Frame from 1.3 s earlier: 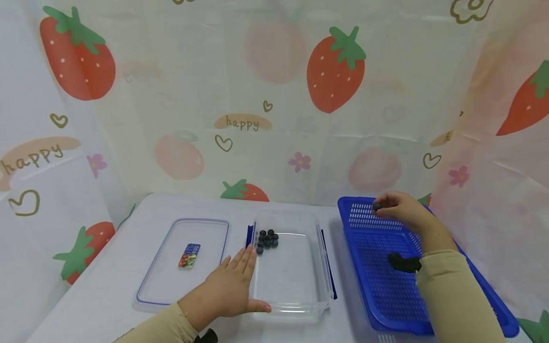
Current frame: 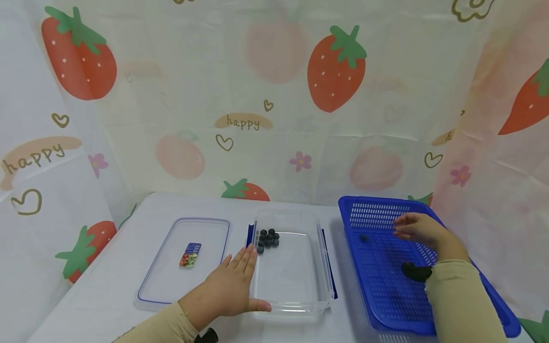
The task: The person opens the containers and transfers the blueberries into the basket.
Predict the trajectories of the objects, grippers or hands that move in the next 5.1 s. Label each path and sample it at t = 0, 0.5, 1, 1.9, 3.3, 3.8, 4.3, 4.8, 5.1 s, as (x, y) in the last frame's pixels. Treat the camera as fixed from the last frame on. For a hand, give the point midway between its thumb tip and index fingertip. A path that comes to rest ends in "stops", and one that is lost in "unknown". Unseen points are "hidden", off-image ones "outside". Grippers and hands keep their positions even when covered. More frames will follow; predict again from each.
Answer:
right hand: (384, 222) (383, 218) (373, 205) (313, 198) (263, 224) (264, 238) (263, 245) stops

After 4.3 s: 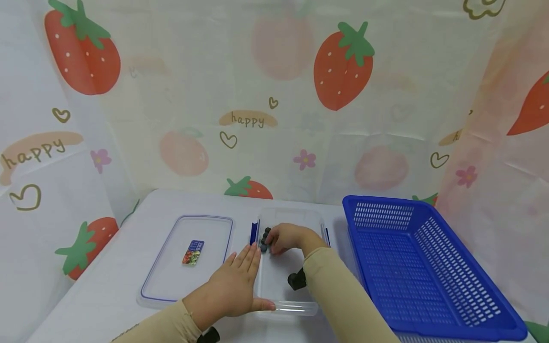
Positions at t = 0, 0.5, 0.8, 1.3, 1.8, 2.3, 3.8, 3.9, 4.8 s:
blueberry: (263, 248) (264, 247) (264, 248) (262, 242) (262, 235) (276, 216) (372, 197) (377, 198) (396, 224)
right hand: (267, 244) (264, 244) (264, 245) (261, 239) (262, 232) (274, 215) (362, 197) (366, 199) (385, 222)

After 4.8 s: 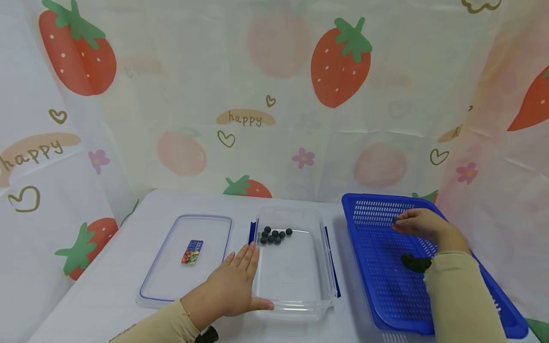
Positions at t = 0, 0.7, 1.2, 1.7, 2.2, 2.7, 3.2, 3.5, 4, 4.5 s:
blueberry: (395, 222) (359, 231) stops
right hand: (385, 220) (389, 219) (383, 204) (353, 194) (313, 196) (280, 206) (273, 218) (275, 227) (276, 234) (273, 238)

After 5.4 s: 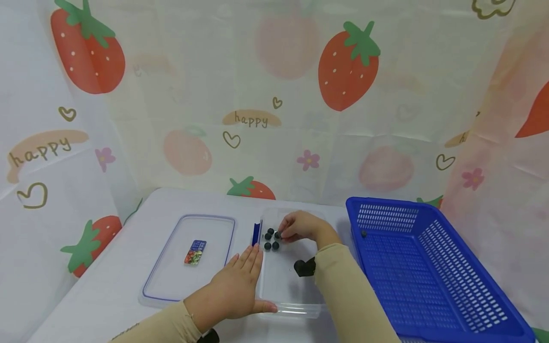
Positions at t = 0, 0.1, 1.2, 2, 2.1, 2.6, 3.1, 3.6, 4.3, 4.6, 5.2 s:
blueberry: (278, 235) (278, 233) (318, 206) (369, 221) (371, 224) (375, 243) (377, 252) (379, 265) stops
right hand: (278, 230) (277, 228) (312, 203) (359, 219) (362, 222) (366, 239) (366, 244) (370, 238) (357, 210) (338, 204) (295, 205)

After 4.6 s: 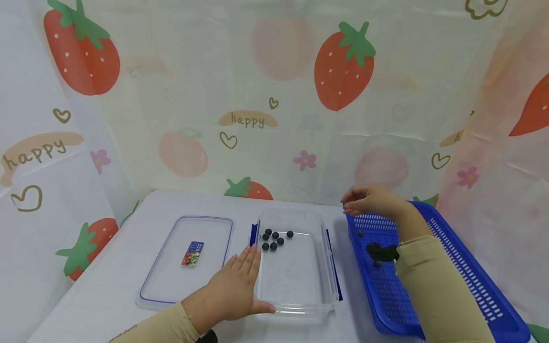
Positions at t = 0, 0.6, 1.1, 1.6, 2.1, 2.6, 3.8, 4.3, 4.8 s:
blueberry: (265, 247) (265, 247) (265, 247) (265, 247) (265, 247) (264, 247) (267, 230) (289, 210) (332, 201)
right hand: (335, 203) (292, 205) (270, 221) (263, 234) (265, 240) (264, 243) (265, 227) (285, 208) (325, 200)

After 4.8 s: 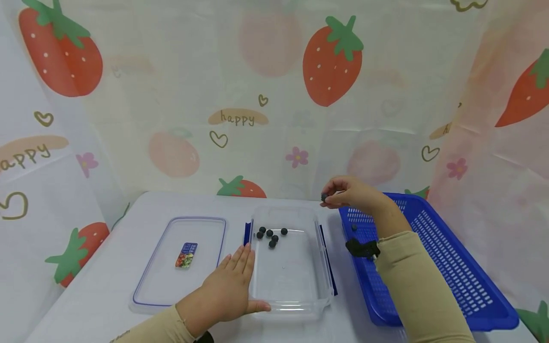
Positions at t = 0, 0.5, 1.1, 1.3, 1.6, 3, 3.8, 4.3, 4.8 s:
blueberry: (324, 197) (366, 204) (389, 222) (392, 227) (395, 231) (364, 226) stops
right hand: (317, 197) (356, 202) (378, 218) (382, 223) (384, 228) (391, 228) (374, 202) (332, 197) (295, 200)

